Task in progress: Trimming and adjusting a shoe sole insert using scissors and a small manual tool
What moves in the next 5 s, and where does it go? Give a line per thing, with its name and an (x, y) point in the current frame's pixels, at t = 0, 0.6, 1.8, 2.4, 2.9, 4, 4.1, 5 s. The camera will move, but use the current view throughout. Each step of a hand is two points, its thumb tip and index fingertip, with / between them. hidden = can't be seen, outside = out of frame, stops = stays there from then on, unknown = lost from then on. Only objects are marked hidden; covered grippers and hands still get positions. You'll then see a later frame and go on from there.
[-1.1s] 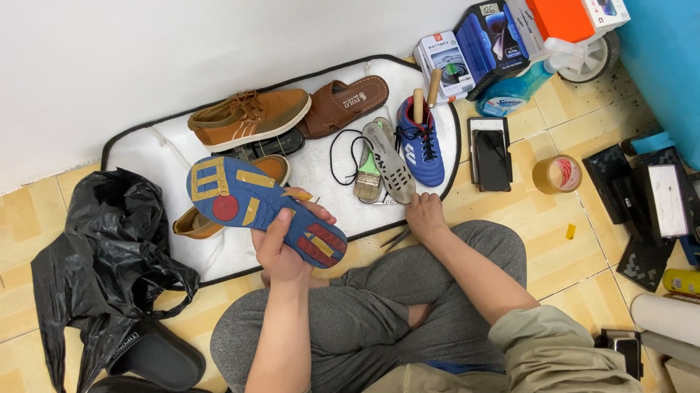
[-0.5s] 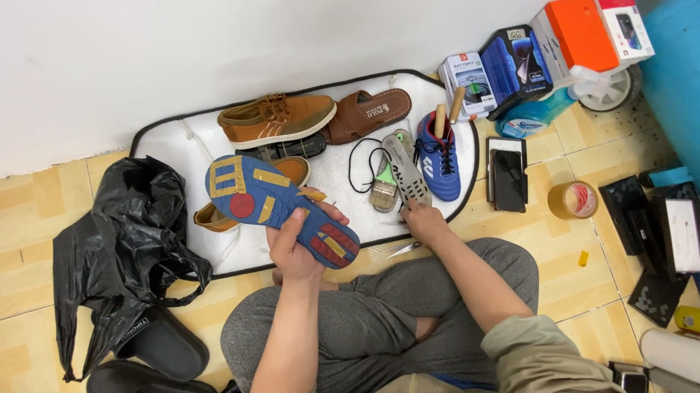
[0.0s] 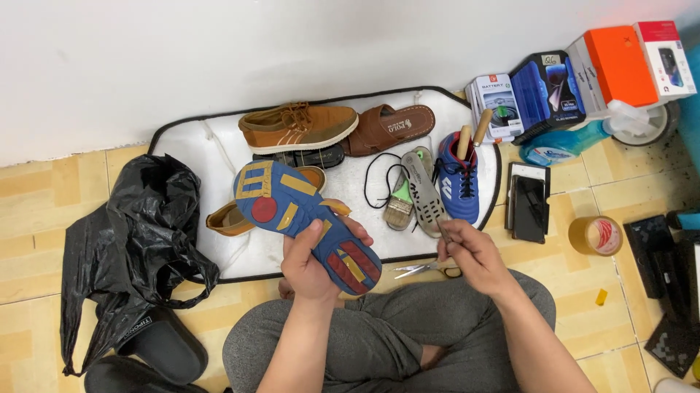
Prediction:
shoe with blue, red and yellow sole: (304, 222) (315, 194) (310, 185) (309, 188) (309, 187) (313, 188) (311, 188) (318, 244)
thin metal hand tool: (442, 231) (399, 242) (388, 245) (390, 244) (389, 245) (386, 246) (384, 243) (401, 286)
small yellow sole insert strip: (353, 267) (364, 231) (372, 214) (370, 217) (370, 216) (373, 215) (371, 216) (378, 273)
left hand: (306, 222)/(332, 206) (328, 198)/(335, 182) (340, 201)/(330, 173) (337, 203)/(327, 173) (337, 203)/(329, 174) (342, 203)/(341, 178) (340, 201)/(338, 177) (341, 254)/(332, 220)
right hand: (451, 243)/(436, 229) (414, 244)/(408, 229) (403, 245)/(392, 256) (406, 246)/(397, 254) (405, 245)/(398, 260) (399, 245)/(390, 264) (399, 244)/(394, 260) (419, 295)/(414, 303)

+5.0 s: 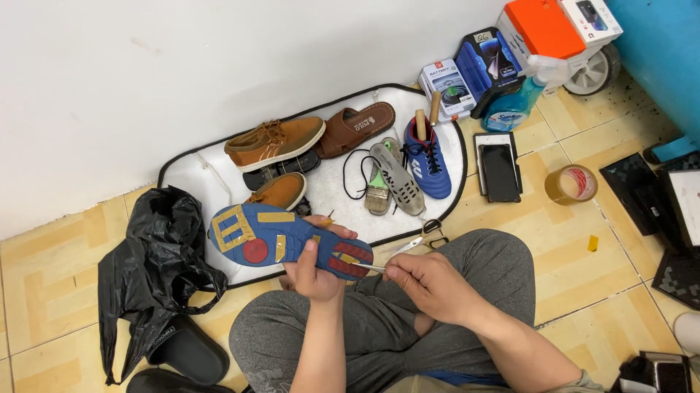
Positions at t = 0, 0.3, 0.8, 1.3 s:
shoe with blue, red and yellow sole: (289, 240) (296, 252) (304, 261) (308, 260)
thin metal hand tool: (373, 267) (374, 276) (374, 277) (390, 277)
small yellow sole insert strip: (349, 259) (352, 267) (356, 262) (374, 262)
left hand: (311, 246)/(300, 217) (306, 252)/(318, 228) (312, 258)/(323, 234) (316, 254)/(324, 236)
right hand: (389, 273)/(388, 282) (391, 273)/(392, 293) (396, 275)/(394, 295) (406, 273)/(401, 293)

